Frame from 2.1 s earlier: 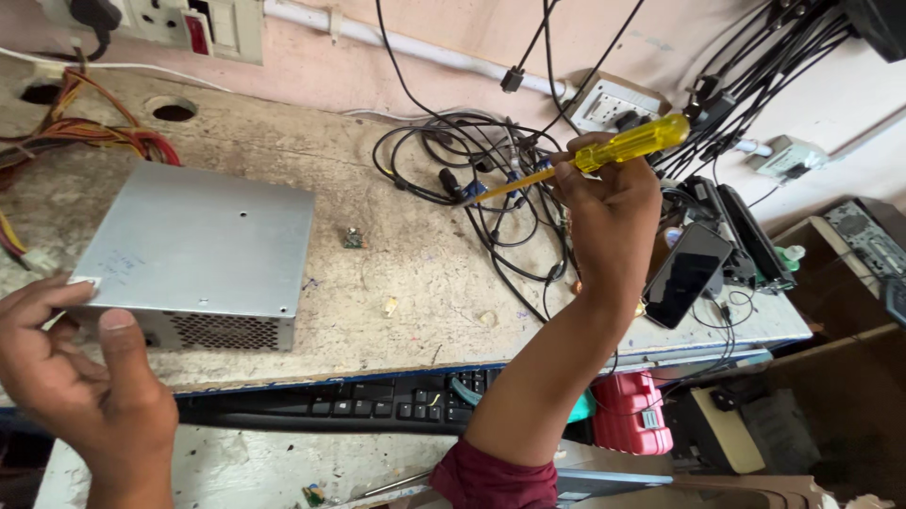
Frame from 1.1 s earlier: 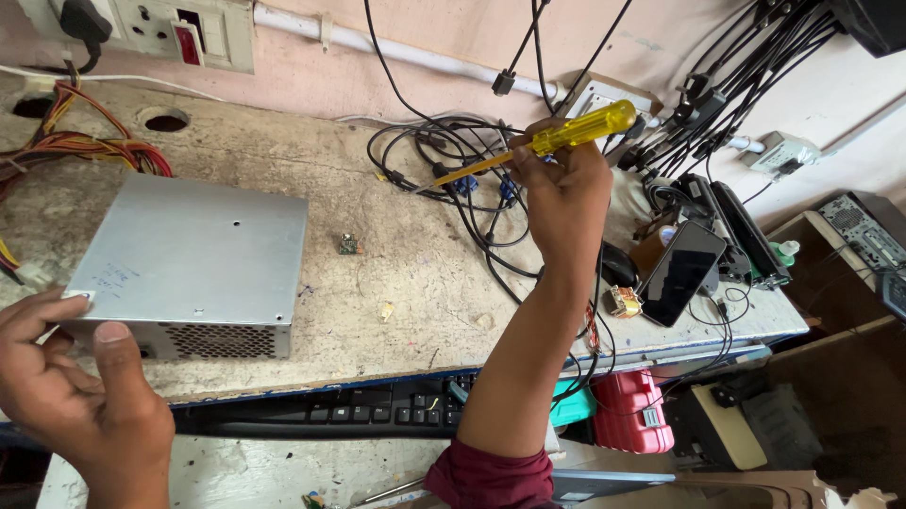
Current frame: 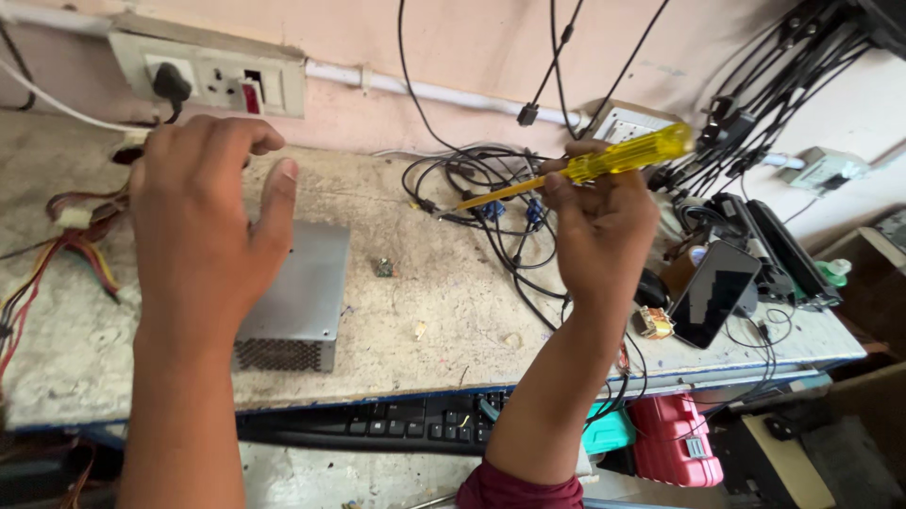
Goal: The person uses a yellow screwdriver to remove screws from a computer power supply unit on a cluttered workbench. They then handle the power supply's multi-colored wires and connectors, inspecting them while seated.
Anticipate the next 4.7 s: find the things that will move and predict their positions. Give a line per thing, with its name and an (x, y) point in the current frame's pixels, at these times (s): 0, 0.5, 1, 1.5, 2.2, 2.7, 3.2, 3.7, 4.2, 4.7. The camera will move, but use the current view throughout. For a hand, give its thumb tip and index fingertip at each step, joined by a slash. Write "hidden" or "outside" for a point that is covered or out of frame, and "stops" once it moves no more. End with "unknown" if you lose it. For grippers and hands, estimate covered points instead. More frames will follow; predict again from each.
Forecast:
yellow screwdriver: (569, 174) (532, 171) (564, 173) (573, 191) (545, 176) (559, 125) (576, 113) (580, 111) (573, 109) (468, 128)
left hand: (283, 176)/(264, 154) (287, 150)/(271, 139) (333, 216)/(326, 192) (326, 241)/(323, 211) (356, 249)/(345, 231) (363, 252)/(356, 238) (347, 266)/(346, 254) (365, 275)/(367, 257) (366, 284)/(362, 276) (348, 257)/(355, 227)
right hand: (552, 176)/(572, 148) (525, 177)/(534, 157) (550, 177)/(569, 149) (599, 183)/(633, 149) (539, 167)/(543, 126) (415, 181)/(424, 146) (486, 163)/(549, 103) (474, 164)/(527, 106) (472, 161)/(527, 97) (398, 185)/(418, 124)

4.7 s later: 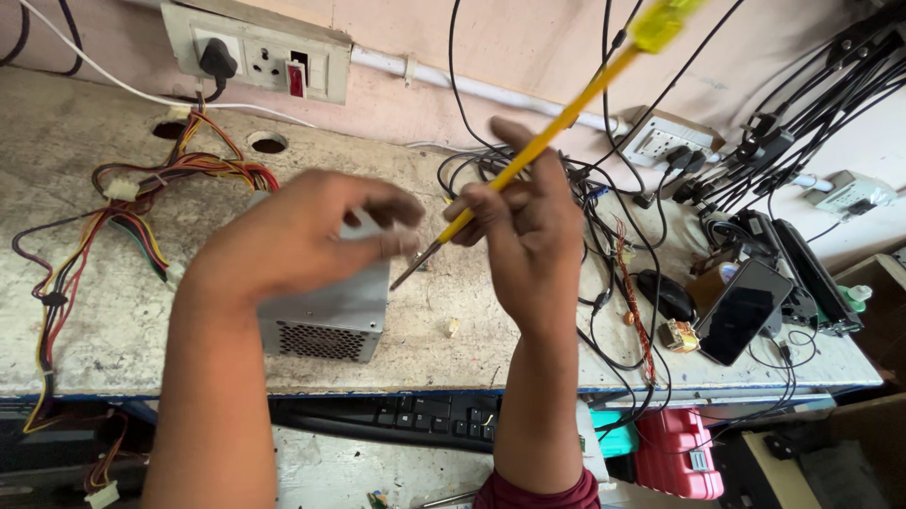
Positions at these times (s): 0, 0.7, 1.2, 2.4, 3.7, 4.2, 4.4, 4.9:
yellow screwdriver: (552, 130) (469, 146) (469, 147) (448, 145) (421, 150) (421, 153) (419, 153) (409, 151)
left hand: (414, 249)/(416, 219) (428, 188)/(413, 147) (428, 186)/(410, 148) (440, 190)/(407, 152) (440, 205)/(414, 166) (438, 208)/(419, 163) (431, 181)/(415, 156) (425, 189)/(418, 167)
right hand: (473, 181)/(499, 121) (405, 210)/(426, 144) (402, 213)/(427, 142) (382, 230)/(415, 210) (392, 248)/(395, 227) (389, 253)/(392, 236) (384, 262)/(396, 240) (383, 253)/(391, 239)

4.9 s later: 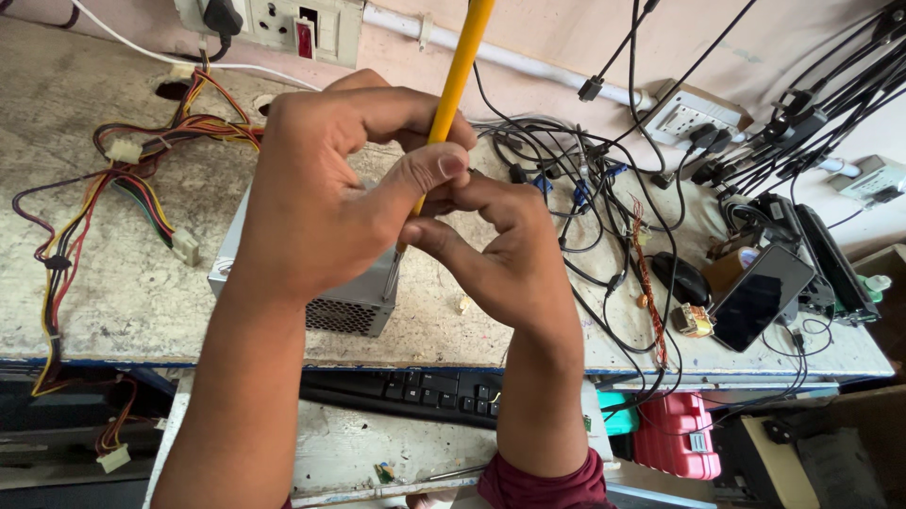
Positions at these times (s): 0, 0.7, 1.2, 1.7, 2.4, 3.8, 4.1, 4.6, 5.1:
yellow screwdriver: (444, 120) (465, 134) (451, 130) (436, 127) (473, 139) (464, 143) (471, 147) (477, 147) (466, 143)
left hand: (464, 162)/(456, 138) (484, 194)/(445, 147) (464, 171)/(458, 155) (469, 149)/(454, 143) (489, 187)/(462, 148) (496, 179)/(462, 134) (498, 184)/(464, 151) (499, 191)/(474, 148) (491, 177)/(467, 144)
right hand: (408, 230)/(417, 216) (410, 241)/(419, 208) (413, 236)/(412, 222) (413, 242)/(411, 232) (409, 242)/(423, 198) (427, 238)/(431, 227) (426, 236)/(429, 226) (421, 243)/(426, 228) (424, 237)/(429, 212)

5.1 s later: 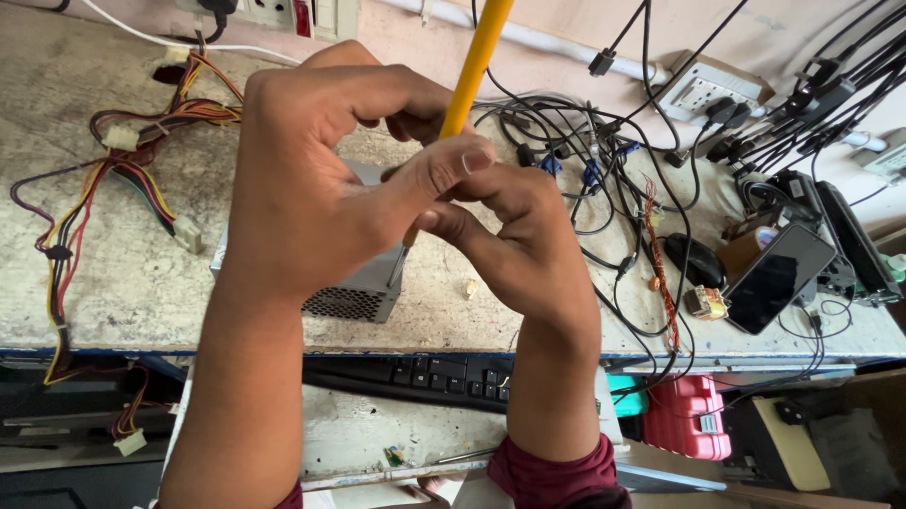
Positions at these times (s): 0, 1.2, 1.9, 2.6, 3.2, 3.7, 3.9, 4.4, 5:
yellow screwdriver: (456, 120) (545, 196) (547, 218) stops
grey metal power supply unit: (354, 283) (354, 283) (354, 283) (330, 236) (414, 244) stops
multi-colored wire bundle with white connectors: (153, 133) (144, 127) (80, 64) (172, 59) (342, 114) (357, 123) (389, 149) (379, 186) (385, 127)
left hand: (485, 157)/(461, 123) (145, 189)/(112, 155) (52, 104)/(2, 41) (227, 108)/outside (344, 131)/(372, 18) (330, 150)/(359, 75) (398, 176)/(399, 89) (395, 218)/(376, 183) (398, 155)/(373, 128)
right hand: (421, 223)/(426, 197) (626, 232)/(634, 202) (591, 211)/(616, 185) (406, 289)/(393, 184) (377, 302)/(391, 180) (414, 248)/(419, 165) (440, 239)/(427, 149) (492, 205)/(492, 163) (579, 233)/(558, 248)

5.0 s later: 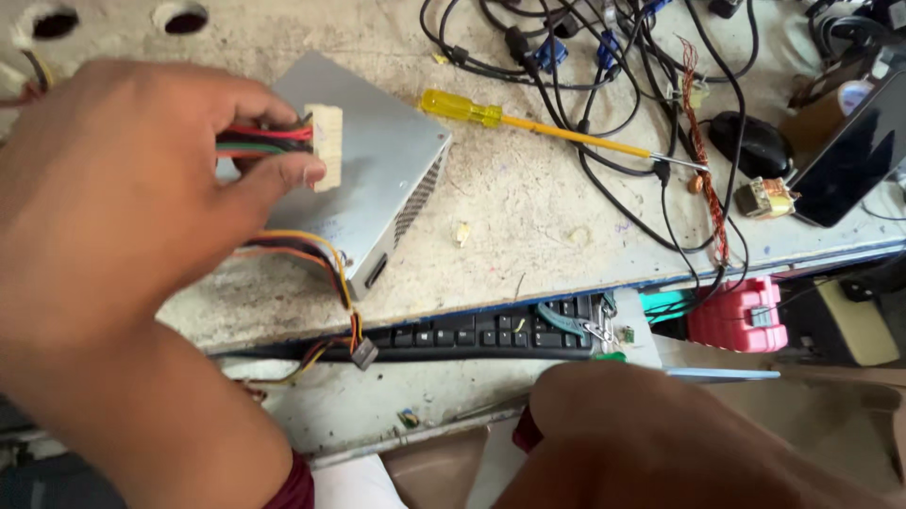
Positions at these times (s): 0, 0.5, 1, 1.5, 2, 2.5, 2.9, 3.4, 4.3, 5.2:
multi-colored wire bundle with white connectors: (269, 139) (280, 221) (255, 162) (300, 226) (328, 227) (333, 207) (321, 211) (297, 230) (311, 238) (307, 247)
left hand: (306, 169)/(272, 135) (312, 251)/(296, 214) (289, 186)/(269, 167) (303, 259)/(311, 231) (322, 258)/(330, 224) (338, 240)/(334, 194) (335, 244)/(333, 198) (345, 286)/(324, 203) (346, 284)/(345, 221) (328, 276)/(320, 242)
right hand: (524, 306)/(498, 322) (461, 240)/(456, 222) (456, 252)/(452, 208) (422, 273)/(412, 210) (391, 303)/(388, 239) (392, 242)/(418, 230) (406, 234)/(407, 236) (406, 259)/(404, 239) (409, 264)/(398, 216) (409, 269)/(382, 205)

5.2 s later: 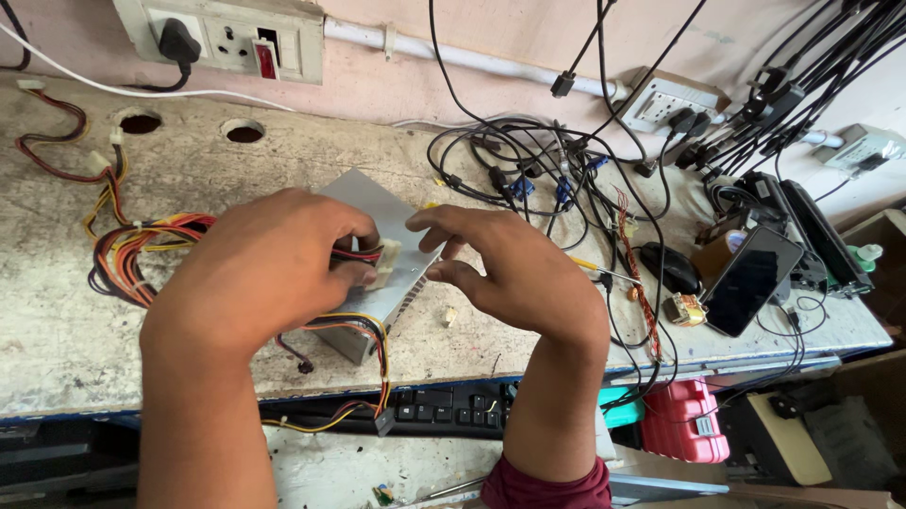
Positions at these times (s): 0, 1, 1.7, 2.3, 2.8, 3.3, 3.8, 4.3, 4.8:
multi-colored wire bundle with white connectors: (354, 254) (355, 234) (340, 239) (336, 231) (338, 233) (334, 236) (341, 236) (362, 207) (370, 202)
left hand: (370, 277)/(363, 252) (366, 256)/(363, 227) (354, 262)/(345, 236) (351, 255)/(343, 230) (350, 261)/(344, 232) (348, 263)/(338, 236) (356, 259)/(349, 232) (370, 229)/(361, 215) (402, 219)/(375, 206)
right hand: (432, 274)/(413, 224) (485, 240)/(493, 222) (445, 360)/(413, 341) (407, 501)/(392, 474) (454, 374)/(418, 329) (484, 414)/(455, 388) (480, 427)/(448, 402) (508, 402)/(503, 390) (508, 403)/(504, 390)

